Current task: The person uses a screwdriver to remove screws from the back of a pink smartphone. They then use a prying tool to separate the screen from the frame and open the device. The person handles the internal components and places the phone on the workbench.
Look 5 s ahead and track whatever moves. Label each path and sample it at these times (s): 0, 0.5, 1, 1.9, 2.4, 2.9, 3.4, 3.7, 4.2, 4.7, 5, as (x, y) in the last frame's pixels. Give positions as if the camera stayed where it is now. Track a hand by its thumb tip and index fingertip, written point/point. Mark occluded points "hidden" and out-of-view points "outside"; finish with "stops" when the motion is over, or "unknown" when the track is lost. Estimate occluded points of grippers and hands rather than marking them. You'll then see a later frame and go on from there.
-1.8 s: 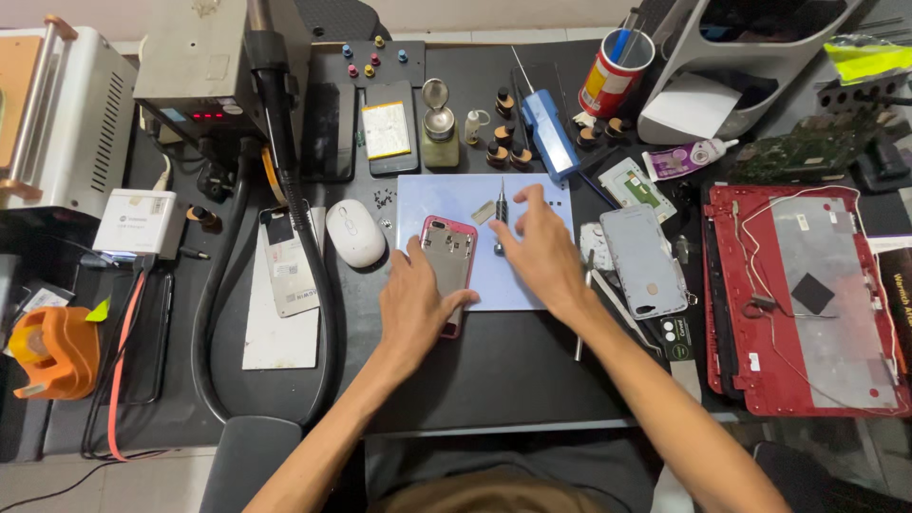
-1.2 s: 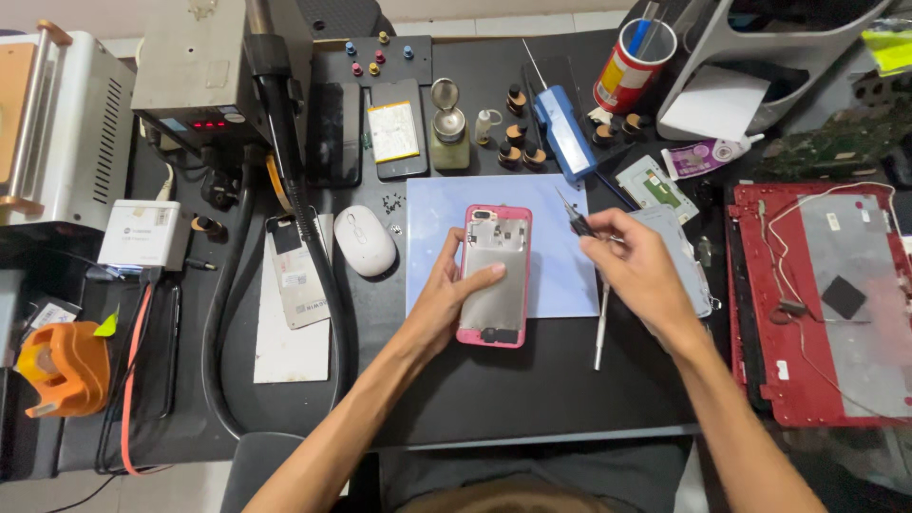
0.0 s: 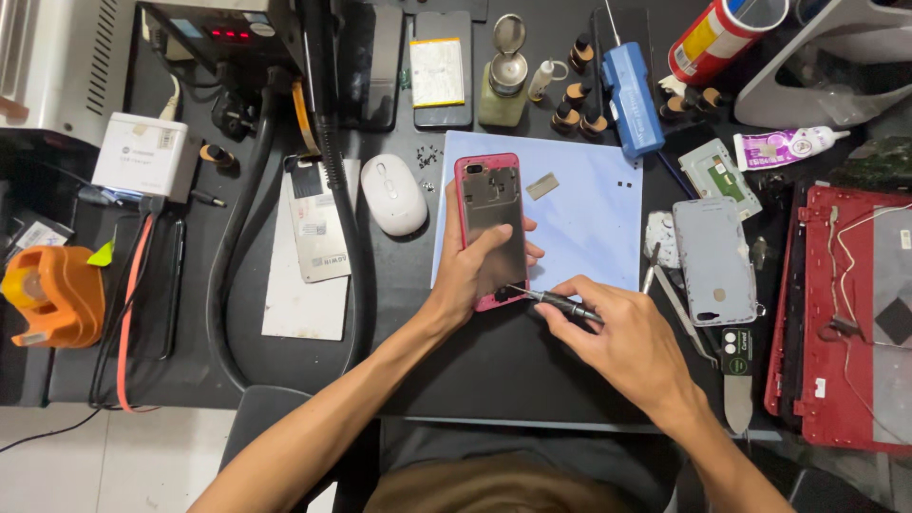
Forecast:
pink smartphone: (494, 231) (487, 225) (471, 208) (427, 200) (384, 195) (373, 187) (300, 190) (304, 190) (304, 190) (327, 193) (330, 196)
black precision screwdriver: (561, 304) (553, 304) (516, 289) (467, 260) (457, 255) (464, 238) hidden hidden hidden (416, 237) (412, 240)
left hand: (507, 229)/(489, 185) (499, 227)/(473, 169) (482, 211)/(455, 153) (440, 206)/(403, 146) (402, 193)/(361, 143) (391, 193)/(338, 146) (321, 186)/(252, 159) (324, 184)/(256, 156) (324, 185)/(255, 156) (343, 194)/(291, 160) (345, 194)/(297, 158)
right hand: (543, 313)/(554, 293) (535, 313)/(548, 291) (494, 301)/(521, 262) (463, 259)/(498, 259) (434, 283)/(453, 220) (441, 256)/(457, 228) (449, 240)/(456, 231) (447, 252)/(446, 230) (425, 251)/(427, 233) (393, 248)/(400, 231) (398, 256)/(404, 234)

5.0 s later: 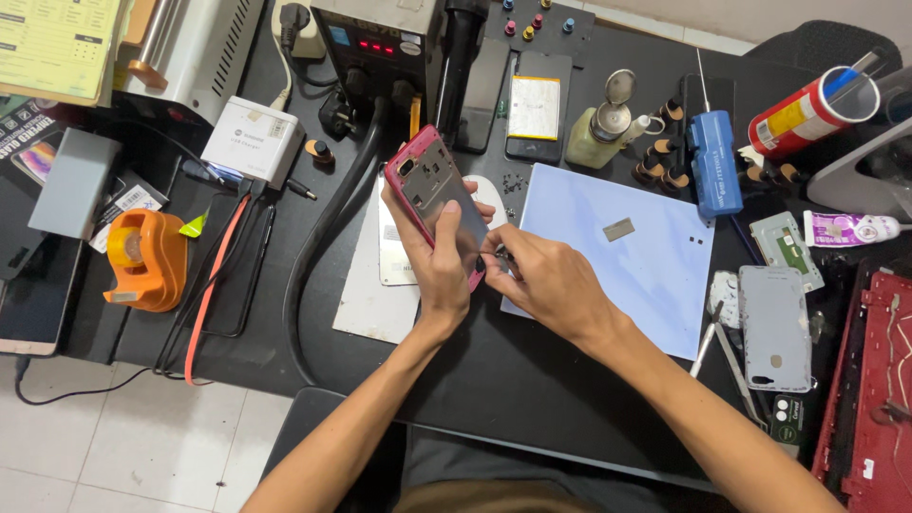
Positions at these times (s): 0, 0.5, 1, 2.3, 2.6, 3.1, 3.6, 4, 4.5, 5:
pink smartphone: (437, 205) (420, 196) (406, 191) (277, 160) (285, 161) (429, 199) (465, 217) stops
black precision screwdriver: (503, 259) (522, 259) (518, 254) hidden (475, 214) (550, 221) (571, 272) (570, 273) (554, 268) (533, 260)
white computer mouse: (489, 201) (489, 201) (489, 201) (443, 196) (421, 204) (415, 201) (409, 197) stops
left hand: (453, 206)/(413, 165) (433, 196)/(386, 157) (421, 191)/(373, 154) (280, 161)/(185, 149) (285, 159)/(196, 151) (443, 199)/(401, 157) (471, 209)/(454, 169) (474, 210)/(463, 171) (479, 216)/(457, 169) (480, 215)/(458, 167)
right hand: (487, 272)/(497, 252) (505, 275)/(514, 257) (506, 264)/(503, 247) (450, 237)/(463, 162) (449, 235)/(456, 158) (542, 233)/(520, 196) (556, 284)/(563, 260) (553, 286)/(564, 264) (536, 284)/(558, 238) (527, 247)/(538, 254)

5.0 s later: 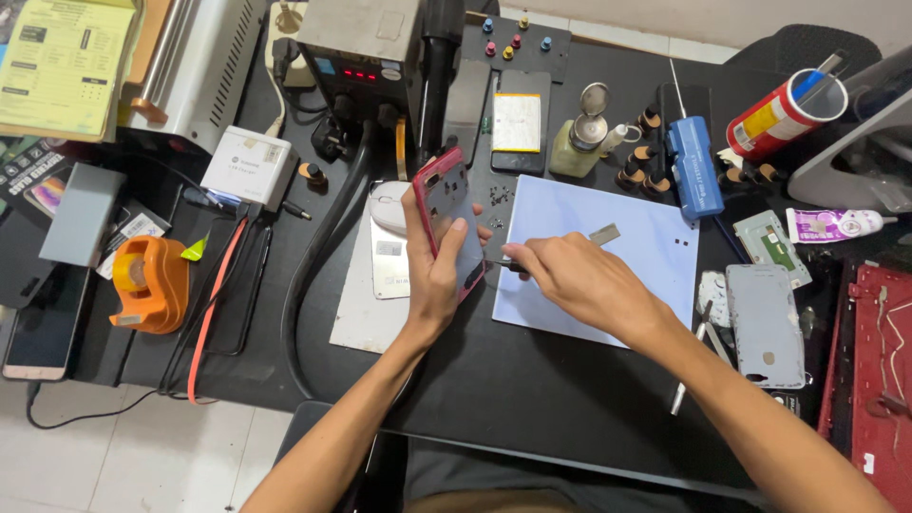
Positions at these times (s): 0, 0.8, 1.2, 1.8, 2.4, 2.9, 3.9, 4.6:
pink smartphone: (452, 224) (447, 224) (428, 220) (442, 222) (473, 242) (472, 243) (462, 237) (457, 231)
black precision screwdriver: (516, 265) (534, 267) (538, 256) (544, 241) (529, 316) (523, 317) (510, 310) (509, 304)
left hand: (461, 224)/(439, 180) (456, 221)/(432, 179) (437, 217)/(408, 177) (447, 214)/(427, 174) (434, 210)/(501, 221) (438, 214)/(478, 208) (435, 216)/(461, 193) (431, 209)/(452, 182)
right hand: (509, 252)/(521, 259) (514, 272)/(525, 258) (517, 269)/(515, 254) (545, 268)/(542, 234) (515, 334)/(509, 304) (505, 336)/(502, 304) (492, 331)/(509, 277) (482, 331)/(502, 268)

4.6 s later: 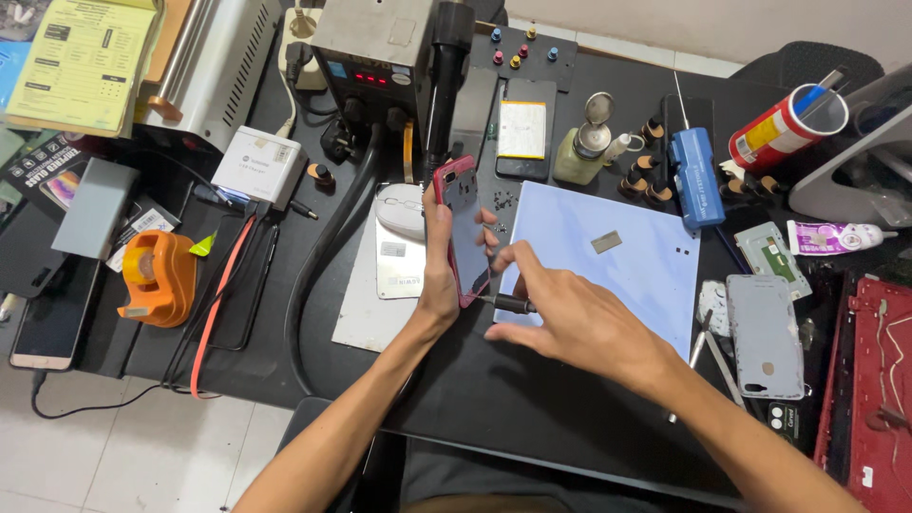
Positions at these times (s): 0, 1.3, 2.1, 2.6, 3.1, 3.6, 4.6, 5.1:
pink smartphone: (463, 231) (449, 230) (433, 226) (442, 224) (465, 239) (466, 240) (459, 230) (454, 228)
black precision screwdriver: (513, 304) (490, 285) (508, 255) (541, 251) (533, 322) (531, 320) (517, 311) (511, 306)
left hand: (439, 209)/(460, 183) (433, 215)/(436, 177) (413, 218)/(418, 179) (407, 212)/(430, 181) (424, 221)/(476, 204) (438, 221)/(464, 197) (442, 222)/(454, 187) (434, 221)/(445, 183)
right hand: (486, 330)/(507, 269) (472, 306)/(479, 291) (491, 273)/(497, 261) (523, 262)/(514, 225) (516, 336)/(523, 312) (515, 332)/(528, 324) (501, 327)/(517, 280) (489, 316)/(502, 300)

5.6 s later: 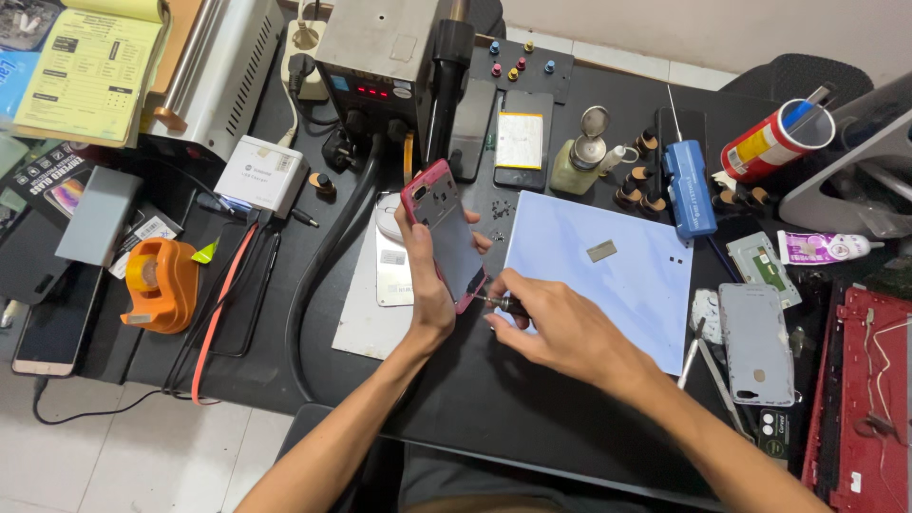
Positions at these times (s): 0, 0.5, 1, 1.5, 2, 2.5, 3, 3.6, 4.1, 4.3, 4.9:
black precision screwdriver: (510, 305) (484, 303) (481, 302) (514, 322) (510, 320) (511, 321) (493, 313) (508, 311) (518, 302) (522, 302) (534, 302)
left hand: (416, 226)/(435, 195) (409, 226)/(430, 197) (415, 227)/(438, 200) (400, 225)/(424, 197) (409, 224)/(431, 196) (408, 224)/(430, 195) (418, 229)/(437, 199) (422, 230)/(435, 196) (409, 226)/(422, 191) stops
right hand: (492, 326)/(499, 301) (467, 316)/(473, 303) (468, 322)/(474, 302) (501, 336)/(499, 302) (495, 336)/(492, 307) (495, 335)/(490, 307) (496, 310)/(506, 319) (489, 334)/(501, 274) (508, 315)/(519, 294) (514, 285)/(518, 275) (511, 271)/(524, 253)

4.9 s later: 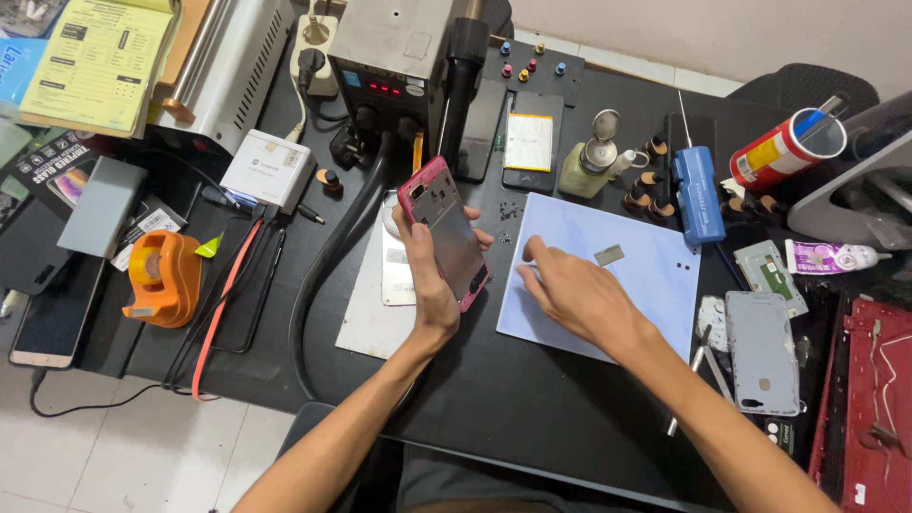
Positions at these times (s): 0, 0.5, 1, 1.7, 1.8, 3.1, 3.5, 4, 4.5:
pink smartphone: (445, 234) (458, 237) (473, 243) (474, 246) (472, 245) (466, 240) (447, 236) (438, 237) (463, 245)
black precision screwdriver: (547, 307) (557, 307) (547, 316) (543, 315) (541, 315) (528, 310) (525, 300) (496, 287) (568, 303)
left hand: (417, 225)/(433, 195) (423, 224)/(467, 202) (434, 231)/(478, 212) (438, 231)/(478, 212) (437, 231)/(477, 212) (449, 235)/(458, 204) (424, 230)/(434, 200) (415, 234)/(420, 199) (425, 231)/(474, 215)
right hand: (522, 274)/(535, 257) (540, 321)/(542, 300) (527, 327)/(528, 304) (526, 329)/(529, 307) (525, 329)/(528, 306) (507, 321)/(526, 276) (517, 309)/(525, 291) (511, 285)/(514, 276) (555, 316)/(554, 274)

